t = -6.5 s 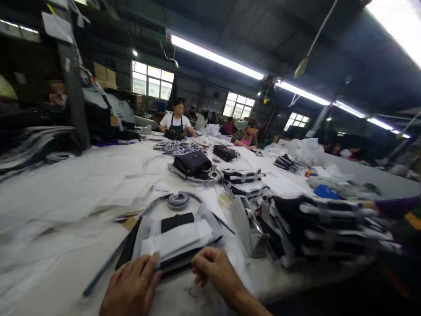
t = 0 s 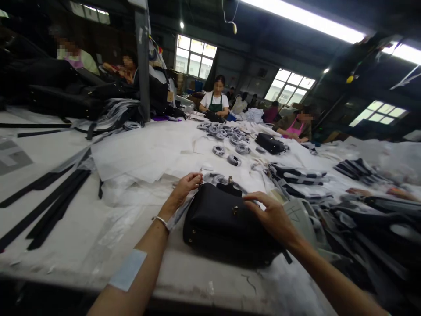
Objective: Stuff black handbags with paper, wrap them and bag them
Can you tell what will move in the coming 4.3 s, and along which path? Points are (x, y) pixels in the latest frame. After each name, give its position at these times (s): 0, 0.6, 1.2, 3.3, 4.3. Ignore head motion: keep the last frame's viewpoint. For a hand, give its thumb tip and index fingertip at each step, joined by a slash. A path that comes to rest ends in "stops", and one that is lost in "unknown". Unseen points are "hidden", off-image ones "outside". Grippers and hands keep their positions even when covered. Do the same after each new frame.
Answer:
black handbag with gold clasp: (229, 224) (234, 235) (234, 241) hidden (225, 233)
left hand: (202, 175)/(202, 177) (223, 257)/(233, 232) (230, 280)/(236, 267) (167, 186)/(165, 185) (206, 252)/(223, 238)
right hand: (245, 203)/(242, 198) (240, 229)/(233, 233) (246, 277)/(228, 259) unknown

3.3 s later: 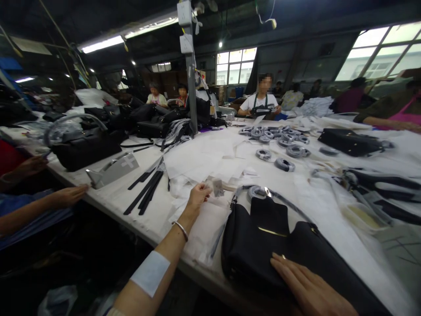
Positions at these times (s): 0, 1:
left hand: (211, 184)/(210, 184) (247, 251)/(266, 243)

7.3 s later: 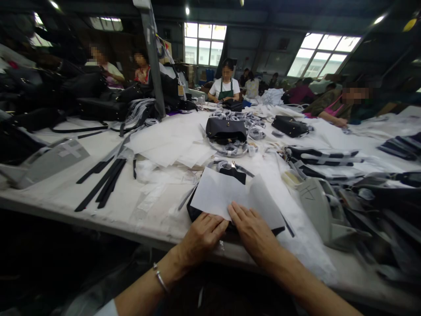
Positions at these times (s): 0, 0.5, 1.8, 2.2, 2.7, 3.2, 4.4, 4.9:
large white wrapping sheet: (236, 198) (238, 201) (235, 198) (237, 200) (232, 203) (234, 205) (232, 207) (238, 208)
left hand: (225, 231)/(230, 227) (228, 207)/(235, 204) (231, 213)/(229, 213) (239, 214)/(236, 205) (237, 217)/(236, 195) (234, 201)/(225, 189) (214, 187)/(217, 182) (223, 199)/(233, 203)
right hand: (242, 222)/(228, 208) (249, 228)/(231, 211) (234, 211)/(229, 210) (234, 213)/(233, 215) (237, 192)/(232, 192) (235, 191)/(235, 194) (240, 186)/(240, 192) (236, 193)/(237, 190)

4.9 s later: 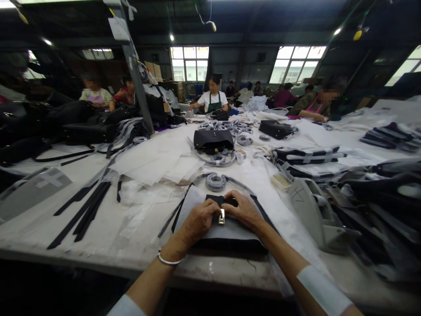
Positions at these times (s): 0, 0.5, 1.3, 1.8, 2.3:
black handbag with gold clasp: (222, 225) (220, 225) (218, 222) (218, 214) (219, 216)
large white wrapping sheet: (222, 222) (218, 221) (212, 214) stops
left hand: (210, 213)/(221, 216) (214, 217)/(222, 222) (222, 249)/(224, 228) unknown
right hand: (224, 205)/(225, 201) (221, 210)/(223, 197) (222, 217)/(216, 215) (224, 227)/(219, 226) (225, 222)/(221, 223)

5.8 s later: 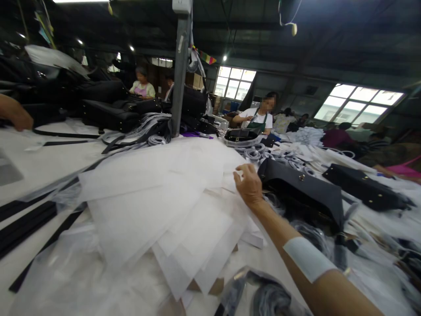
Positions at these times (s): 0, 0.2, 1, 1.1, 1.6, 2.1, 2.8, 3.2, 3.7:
right hand: (237, 176)/(237, 172) (217, 183)/(223, 179) unknown

